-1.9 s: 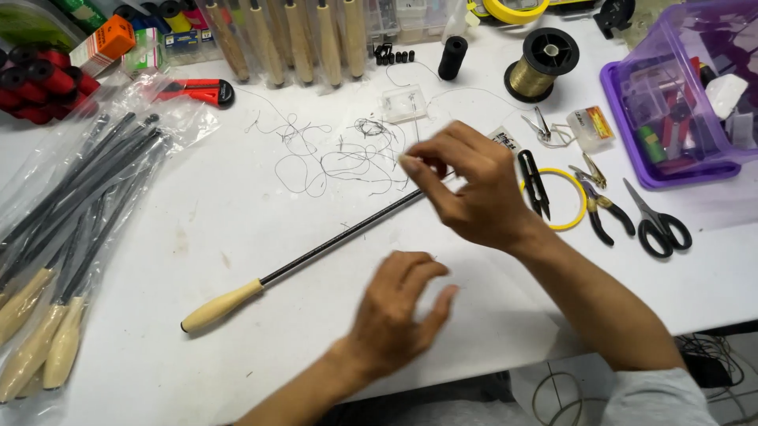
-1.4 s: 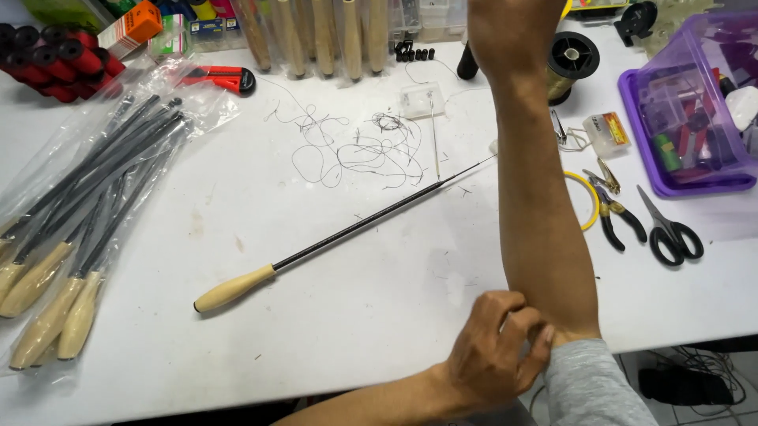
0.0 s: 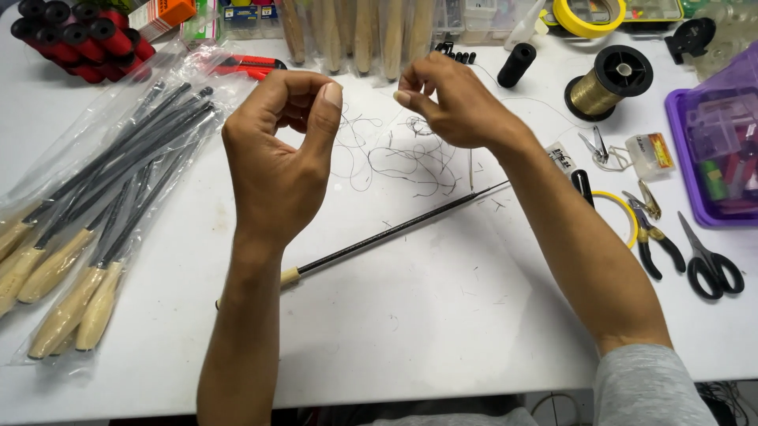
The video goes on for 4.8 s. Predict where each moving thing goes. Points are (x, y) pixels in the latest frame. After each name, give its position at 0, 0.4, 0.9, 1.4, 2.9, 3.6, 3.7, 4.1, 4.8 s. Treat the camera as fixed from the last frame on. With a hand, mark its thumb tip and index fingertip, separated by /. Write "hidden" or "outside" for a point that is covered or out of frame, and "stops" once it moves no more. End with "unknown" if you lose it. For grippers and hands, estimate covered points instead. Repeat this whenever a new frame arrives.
long black thread: (353, 148) (396, 124) (460, 89) (489, 155) (274, 179) stops
left hand: (336, 88)/(339, 98) (410, 116)/(376, 57) (315, 102)/(320, 131) (278, 106)/(282, 134) (194, 211)/(166, 185) (248, 172)/(224, 144) (251, 176)/(224, 145) (255, 183)/(225, 154) (263, 180)/(237, 152)
right hand: (399, 94)/(410, 100) (416, 15)/(407, 43) outside/(715, 26) unknown

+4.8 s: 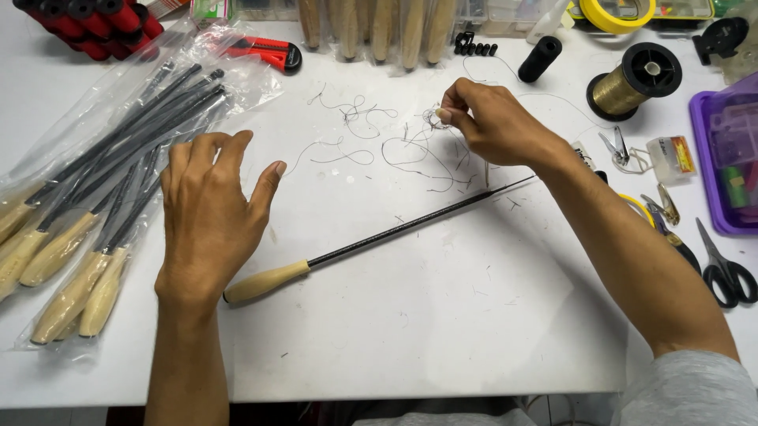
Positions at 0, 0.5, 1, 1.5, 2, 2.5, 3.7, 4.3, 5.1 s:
short black thread: hidden hidden hidden (433, 135) (442, 132) (436, 125) hidden (490, 244) (541, 244)
left hand: (278, 168)/(252, 138) (308, 167)/(286, 136) (318, 169)/(298, 139) (355, 153)/(338, 118) (429, 128)/(420, 81) (426, 126)/(421, 142) (502, 257)/(514, 252) (439, 214)/(440, 215) (427, 206)/(418, 219)
right hand: (442, 112)/(452, 120) (458, 105)/(448, 99) (425, 153)/(423, 150) (446, 99)/(452, 102) (463, 104)/(463, 107) (473, 128)/(465, 118) (538, 252)/(499, 218) (512, 252)/(503, 252) (594, 47)/(601, 54)

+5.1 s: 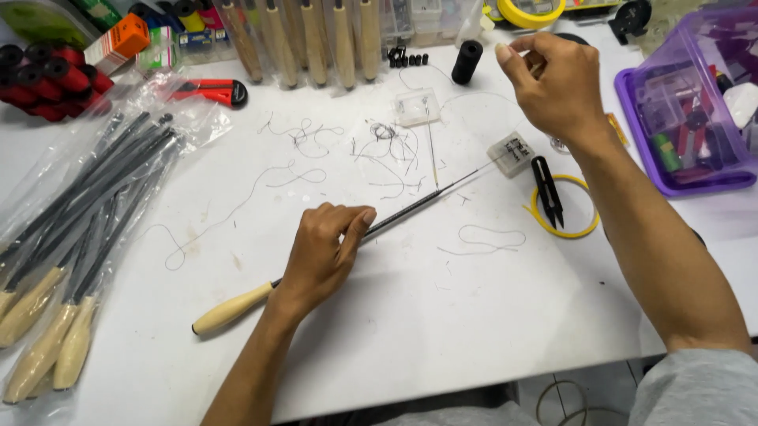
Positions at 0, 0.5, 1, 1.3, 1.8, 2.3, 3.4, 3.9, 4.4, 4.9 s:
small white glue bottle: (470, 27) (477, 19) (451, 128) (428, 222) (406, 278) (412, 257) (459, 109) (453, 109) stops
small white bottle cap: (478, 6) (485, 1) (457, 102) (431, 196) (402, 249) (360, 222) (396, 224) stops
left hand: (369, 214)/(367, 227) (364, 224)/(363, 217) (366, 219)/(366, 209) (397, 240)/(389, 199) (411, 264)/(424, 260) (368, 234)/(376, 218) (399, 238)/(405, 232) stops
right hand: (500, 49)/(511, 54) (462, 16)/(485, 18) unknown

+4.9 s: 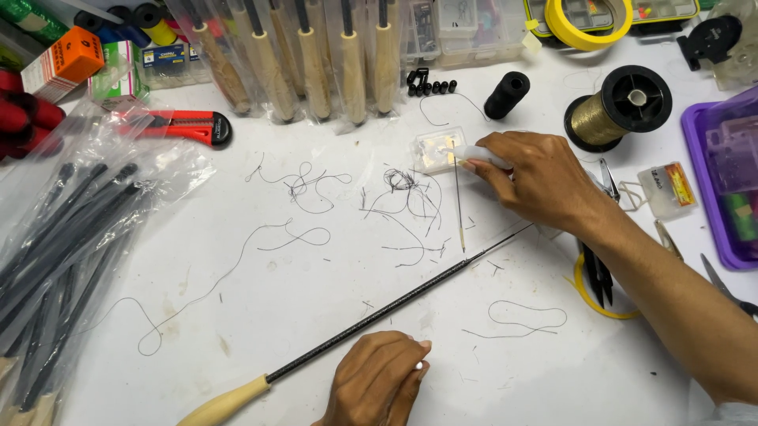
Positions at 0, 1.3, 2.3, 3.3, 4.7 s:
small white glue bottle: (486, 157) (482, 154) (445, 362) (437, 367) (442, 383)
small white bottle cap: (419, 366) (418, 363) (387, 396) outside outside
left hand: (418, 359)/(427, 353) (418, 358)/(424, 348) (389, 361)/(390, 336) (400, 376)/(397, 358) (439, 395)/(446, 385)
right hand: (473, 162)/(487, 166) (473, 160)/(491, 165) (438, 376)/(436, 357) (431, 366)/(423, 353) (433, 399)/(441, 393)

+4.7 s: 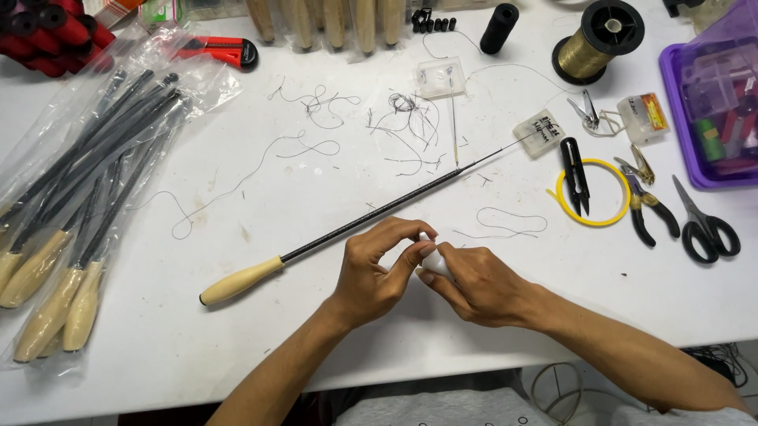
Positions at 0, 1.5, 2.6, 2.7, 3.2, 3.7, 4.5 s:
black fishing rod with wooden handle: (372, 215) (372, 215) (372, 215) (366, 212) (372, 213) (380, 214) (400, 269)
small white glue bottle: (435, 263) outside outside stops
small white bottle cap: (424, 239) outside outside outside outside hidden hidden
left hand: (429, 241)/(436, 234) (456, 276)/(431, 281) (403, 216)/(393, 205) (393, 213)/(383, 196) (381, 206)/(379, 208) (386, 213)/(388, 208) (382, 285)/(383, 268)
right hand: (425, 271)/(434, 272) outside unknown

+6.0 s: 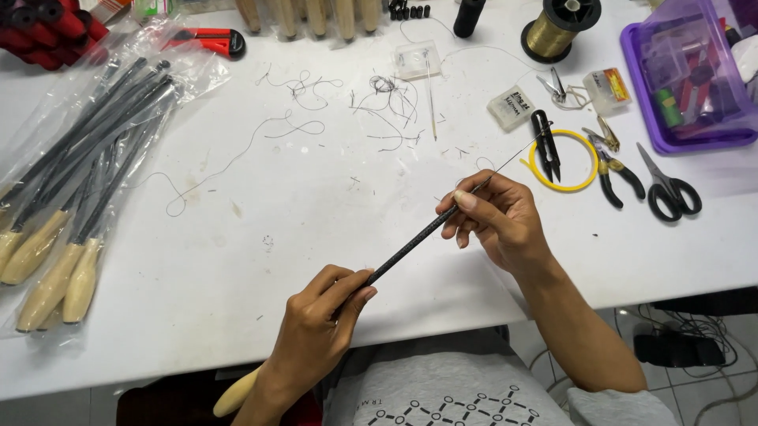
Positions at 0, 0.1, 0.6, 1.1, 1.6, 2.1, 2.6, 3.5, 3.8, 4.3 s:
black fishing rod with wooden handle: (388, 264) (388, 266) (377, 269) (368, 281) (329, 343) (321, 342) (314, 347) (301, 354) (323, 342) (347, 313)
left hand: (368, 292)/(371, 275) (366, 294)/(369, 277) (356, 299)/(359, 279) (337, 326)/(340, 306) (279, 418)/(283, 408) (278, 419)/(277, 409) (278, 416)/(275, 409) outside/(219, 419) (311, 347)/(299, 305) (429, 236)/(420, 208)
right hand: (461, 199)/(457, 201) (460, 200)/(457, 203) (471, 185)/(448, 185) (484, 166)/(476, 173) (451, 186)/(446, 194) (423, 210)/(416, 215) (389, 234)/(380, 238) (401, 226)/(392, 229) (424, 226)/(414, 227) (473, 194)/(443, 163)

